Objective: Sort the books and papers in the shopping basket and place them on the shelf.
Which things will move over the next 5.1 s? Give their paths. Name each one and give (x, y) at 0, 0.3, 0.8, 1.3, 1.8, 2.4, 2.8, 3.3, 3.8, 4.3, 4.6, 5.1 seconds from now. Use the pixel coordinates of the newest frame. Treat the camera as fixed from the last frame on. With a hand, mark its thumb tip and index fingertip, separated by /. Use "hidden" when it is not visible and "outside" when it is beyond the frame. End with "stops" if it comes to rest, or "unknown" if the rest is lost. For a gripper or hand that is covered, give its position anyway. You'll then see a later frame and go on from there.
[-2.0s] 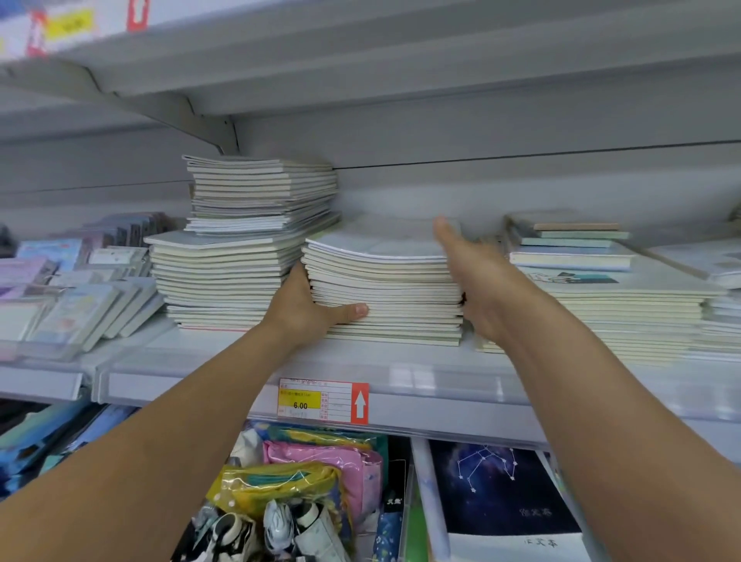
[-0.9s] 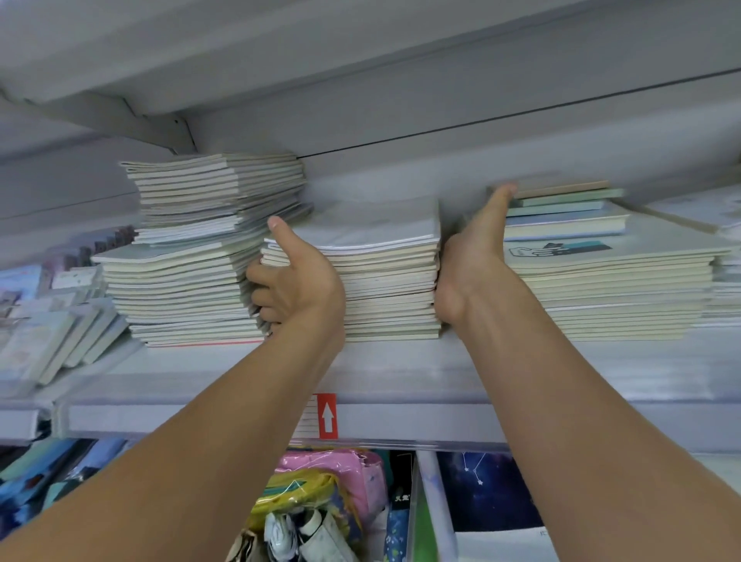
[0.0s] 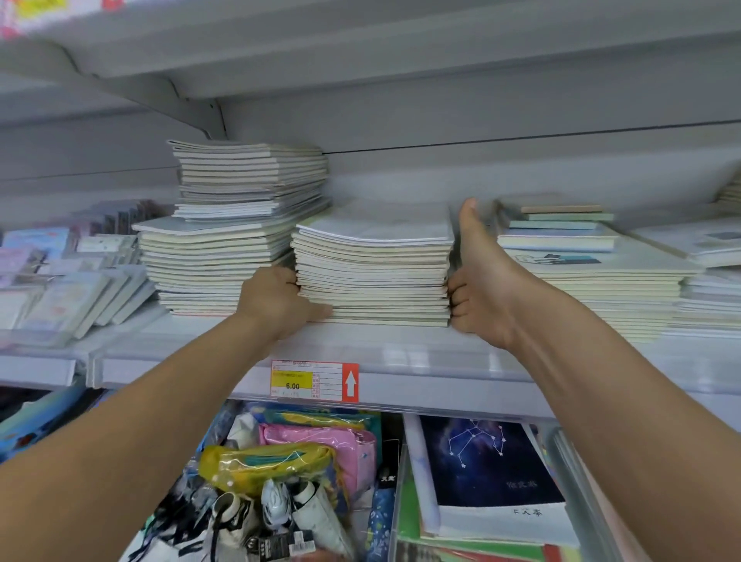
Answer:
stack of wide white notebooks: (373, 268) (376, 268) (377, 266) (376, 265) (377, 265) (389, 263) (394, 264) (393, 267) (391, 265) (375, 266) stops
left hand: (334, 314)/(315, 294) (337, 306)/(319, 292) (348, 320)/(317, 272) (354, 313)/(313, 273) (328, 303)/(317, 286) (396, 221)/(322, 177) (333, 205)/(314, 213) (337, 205)/(320, 210) (333, 214)/(321, 210) (358, 296)/(308, 195) (350, 308)/(308, 208) (348, 289)/(309, 240)
right hand: (454, 201)/(437, 269) (445, 192)/(429, 250) (426, 326)/(447, 312) (448, 314)/(453, 303) (424, 301)/(443, 291) (429, 164)/(434, 235) (462, 173)/(442, 215) (455, 186)/(442, 209) (404, 290)/(421, 224) (416, 309)/(431, 219) (415, 302)/(435, 236) (441, 291)/(439, 239)

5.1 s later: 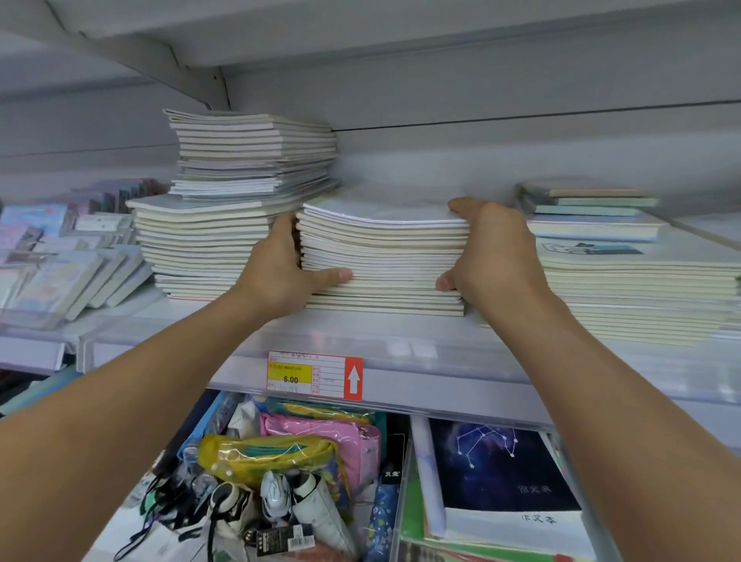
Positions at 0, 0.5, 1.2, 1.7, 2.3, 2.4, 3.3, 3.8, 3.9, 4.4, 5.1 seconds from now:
stack of wide white notebooks: (383, 254) (379, 253) (373, 252) (344, 261) stops
stack of large notebooks with red bottom edge: (201, 249) (201, 249) (201, 249) (201, 249) (217, 252) (220, 251) (233, 253) stops
left hand: (355, 276)/(314, 222) (350, 281)/(319, 239) (318, 272)/(288, 235) (200, 265)/(163, 249) (164, 285)/(164, 266) (166, 286)/(166, 264) (176, 273)/(163, 270) (176, 272)/(165, 267) (174, 271)/(161, 267) (195, 296)/(164, 283) (190, 297)/(143, 289)
right hand: (457, 281)/(457, 223) (455, 287)/(456, 206) (451, 286)/(450, 208) (366, 205)/(450, 164) (233, 298)/(261, 296) (241, 296)/(267, 287) (278, 274)/(287, 290) (280, 281)/(291, 290) (289, 279)/(289, 286) (278, 298)/(299, 303) (274, 304)/(291, 304)

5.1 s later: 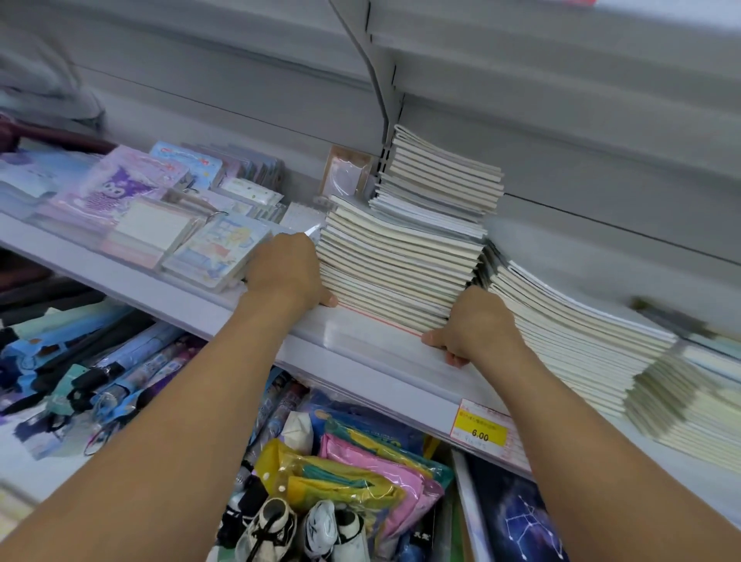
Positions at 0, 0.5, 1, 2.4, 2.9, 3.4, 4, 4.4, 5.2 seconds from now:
stack of large notebooks with red bottom edge: (397, 270) (404, 278) (401, 280) (413, 270) stops
stack of small notebooks: (441, 183) (428, 181) (421, 184) (426, 187) (429, 188) (424, 203) stops
left hand: (335, 300)/(304, 279) (422, 275)/(370, 172) (421, 261)/(373, 178) (422, 238)/(395, 205) (425, 234)/(398, 196) (394, 102)/(366, 144) (385, 106)/(392, 138) (395, 101)/(385, 132) (383, 104)/(382, 142)
right hand: (418, 336)/(448, 346) (404, 235)/(466, 151) (396, 215)/(417, 152) (434, 225)/(451, 136) (450, 185)/(491, 142) (545, 142)/(473, 180) (537, 134)/(464, 172) (522, 142)/(485, 173) (529, 150)/(491, 162)

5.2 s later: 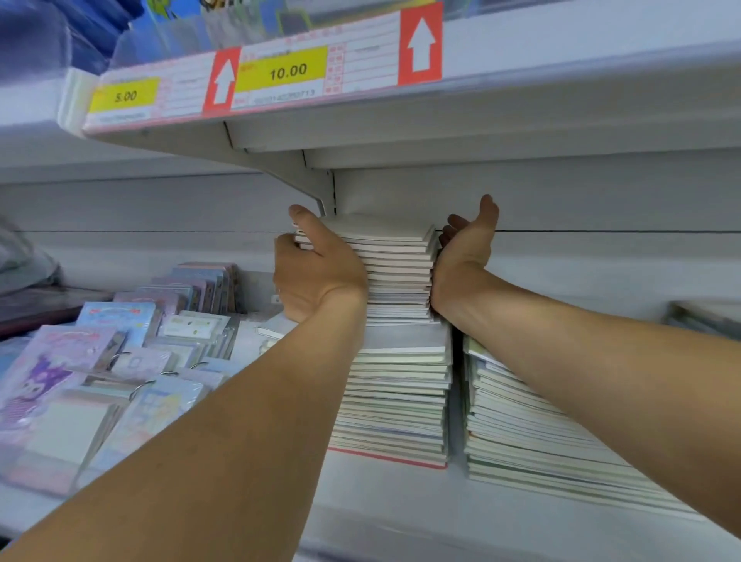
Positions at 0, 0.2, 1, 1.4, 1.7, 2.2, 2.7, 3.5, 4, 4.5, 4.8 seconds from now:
stack of small notebooks: (382, 269) (381, 265) (368, 265) (367, 267) (365, 268) (366, 266) (367, 266) (363, 268) stops
left hand: (284, 209)/(308, 236) (286, 205)/(304, 234) (331, 318)/(309, 288) (327, 323)/(311, 289) (325, 322)/(303, 291) (329, 318)/(304, 288) (322, 315)/(306, 283) (334, 318)/(304, 302) (334, 314)/(303, 308) (325, 315)/(295, 293) (324, 313)/(298, 293)
right hand: (476, 192)/(441, 211) (478, 166)/(426, 243) (452, 299)/(443, 285) (442, 327)/(444, 301) (400, 334)/(431, 309) (406, 323)/(426, 305) (417, 320)/(431, 299) (410, 319)/(431, 304) (413, 310)/(430, 301) (410, 316)/(426, 290) (403, 323)/(438, 300)

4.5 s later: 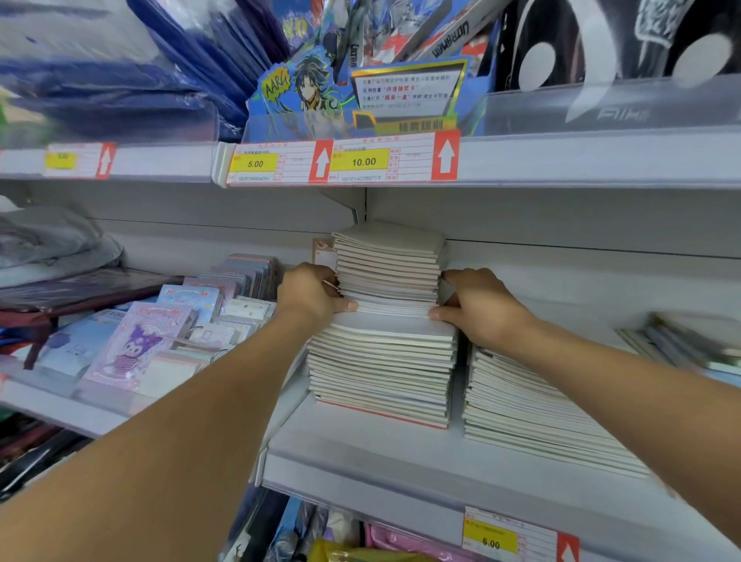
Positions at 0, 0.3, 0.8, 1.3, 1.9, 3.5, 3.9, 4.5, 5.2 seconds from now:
left hand: (359, 307)/(334, 288) (357, 305)/(336, 288) (357, 305)/(339, 297) (366, 292)/(342, 293) (379, 311)/(349, 299) (310, 197)/(338, 233) unknown
right hand: (426, 312)/(440, 292) (421, 317)/(449, 301) (420, 311)/(442, 296) (424, 308)/(440, 308) (456, 296)/(450, 293) (489, 213)/(414, 273) (490, 214)/(424, 255) (436, 238)/(452, 247) (410, 286)/(444, 239)

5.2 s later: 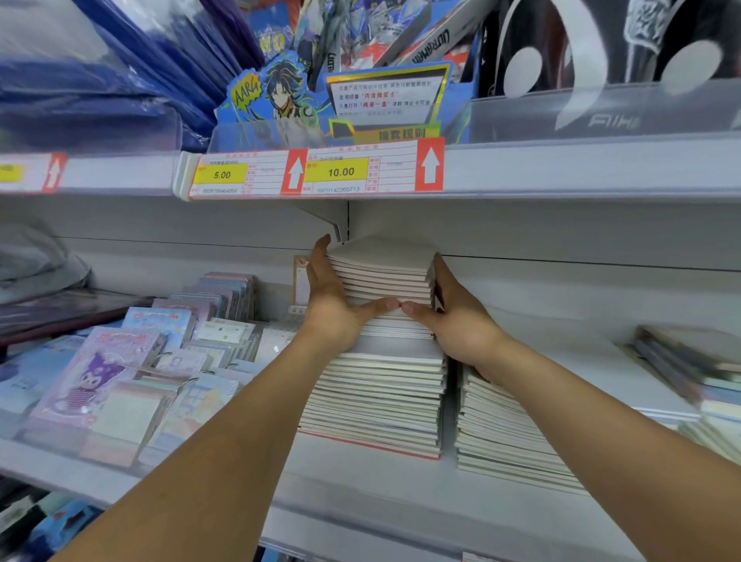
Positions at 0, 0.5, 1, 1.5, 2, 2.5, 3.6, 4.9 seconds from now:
left hand: (397, 301)/(332, 234) (339, 240)/(309, 238) (313, 240)/(309, 257) (357, 335)/(331, 308) (354, 323)/(323, 287) (352, 324)/(313, 296) (369, 248)/(313, 229) (382, 255)/(340, 237)
right hand: (395, 304)/(430, 254) (459, 221)/(401, 260) (451, 229)/(412, 276) (429, 344)/(437, 338) (433, 344)/(436, 336) (404, 335)/(434, 323) (387, 244)/(415, 221) (382, 267)/(431, 232)

